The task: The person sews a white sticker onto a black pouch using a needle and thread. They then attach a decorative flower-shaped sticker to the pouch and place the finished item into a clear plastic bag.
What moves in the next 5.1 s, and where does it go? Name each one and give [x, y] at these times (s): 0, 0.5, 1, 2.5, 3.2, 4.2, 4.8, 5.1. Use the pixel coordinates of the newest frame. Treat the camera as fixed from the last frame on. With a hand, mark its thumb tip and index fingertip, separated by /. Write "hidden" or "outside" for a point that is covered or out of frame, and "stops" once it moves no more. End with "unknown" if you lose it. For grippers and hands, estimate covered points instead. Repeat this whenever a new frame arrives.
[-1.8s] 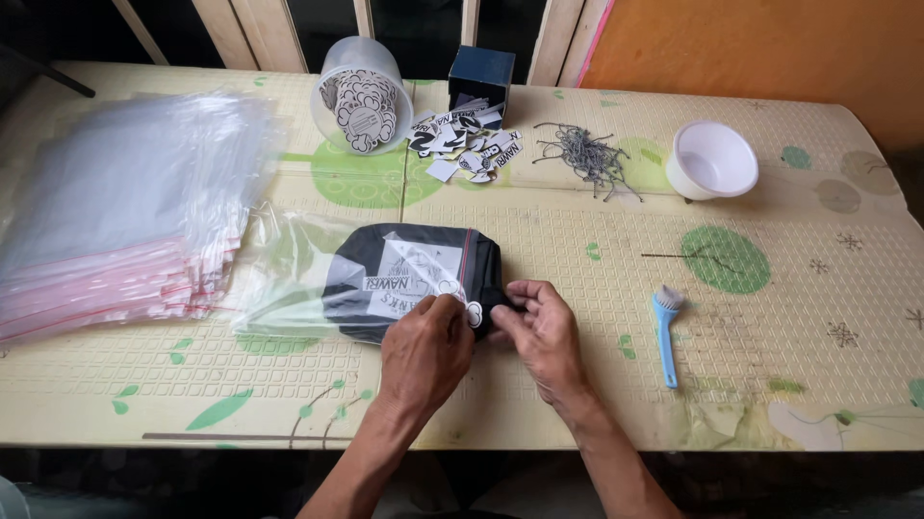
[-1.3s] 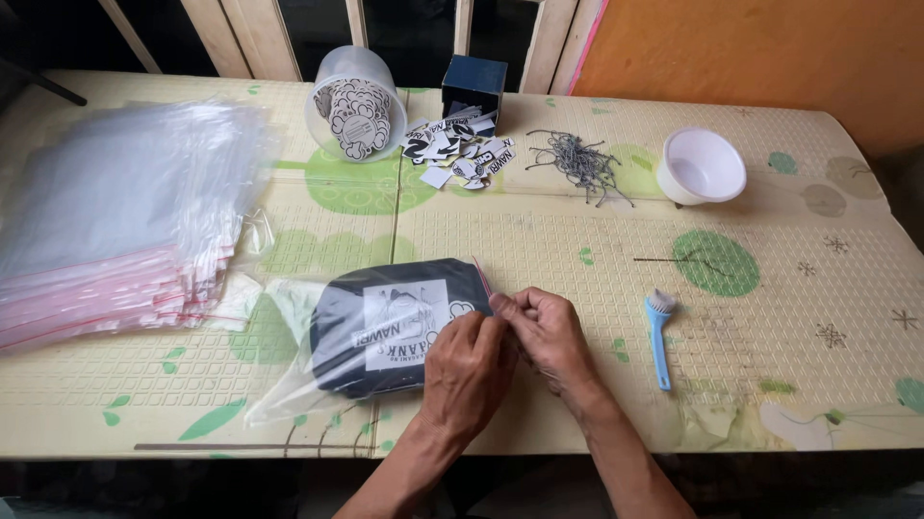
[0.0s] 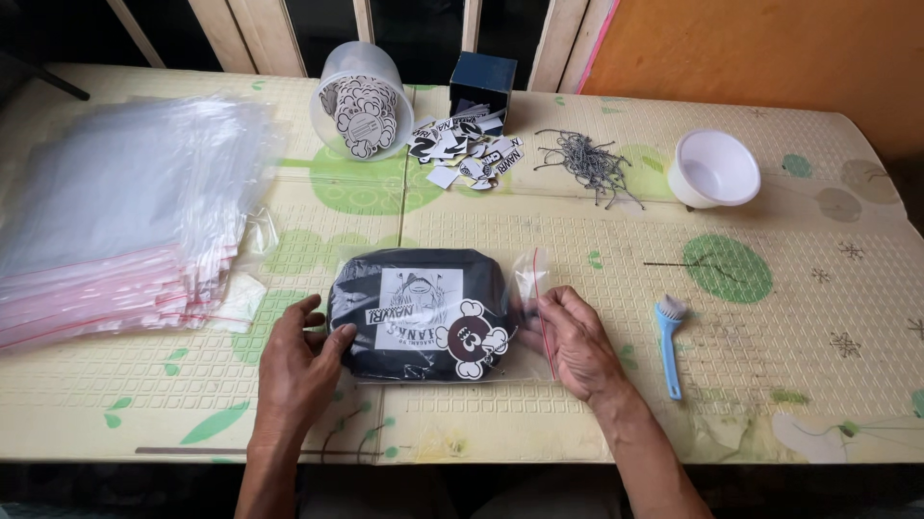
left hand: [349, 326]/[318, 296] [345, 330]/[331, 297] [344, 330]/[333, 300] [344, 329]/[332, 299] [347, 331]/[334, 298] [465, 333]/[451, 282] [464, 337]/[449, 284] [526, 306]/[509, 268]
right hand: [538, 301]/[546, 305] [536, 303]/[540, 313] [495, 291]/[500, 295] [474, 325]/[502, 304] [528, 294]/[559, 266] [449, 321]/[466, 272] [454, 317]/[467, 277] [532, 255]/[536, 235]

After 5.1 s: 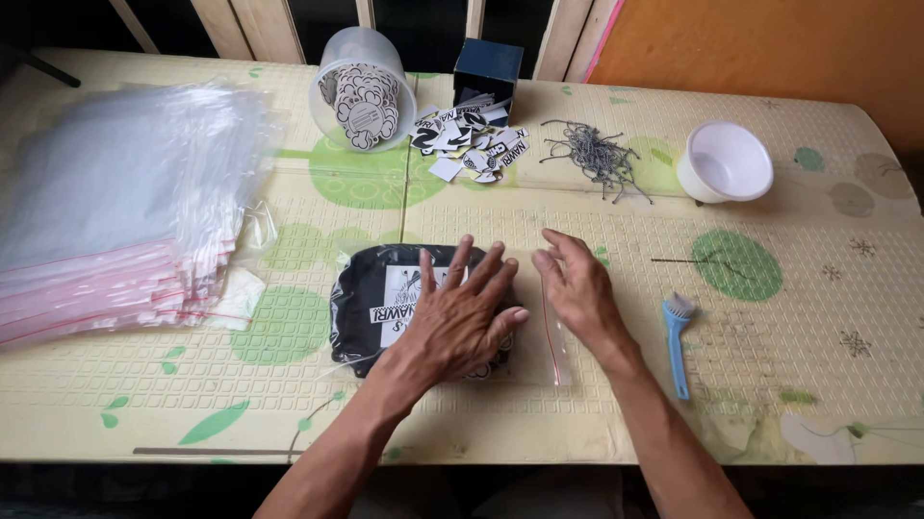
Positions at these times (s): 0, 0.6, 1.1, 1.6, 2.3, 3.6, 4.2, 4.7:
left hand: [532, 309]/[515, 268] [537, 329]/[529, 282] [536, 330]/[527, 280] [539, 324]/[528, 280] [539, 248]/[535, 248] [535, 249]/[528, 232] [537, 247]/[533, 232] [542, 253]/[533, 236]
right hand: [537, 255]/[541, 234] [535, 260]/[537, 248] [540, 252]/[548, 243] [540, 259]/[553, 246] [543, 254]/[547, 246] [543, 249]/[556, 241] [543, 253]/[556, 249] [544, 256]/[560, 253]

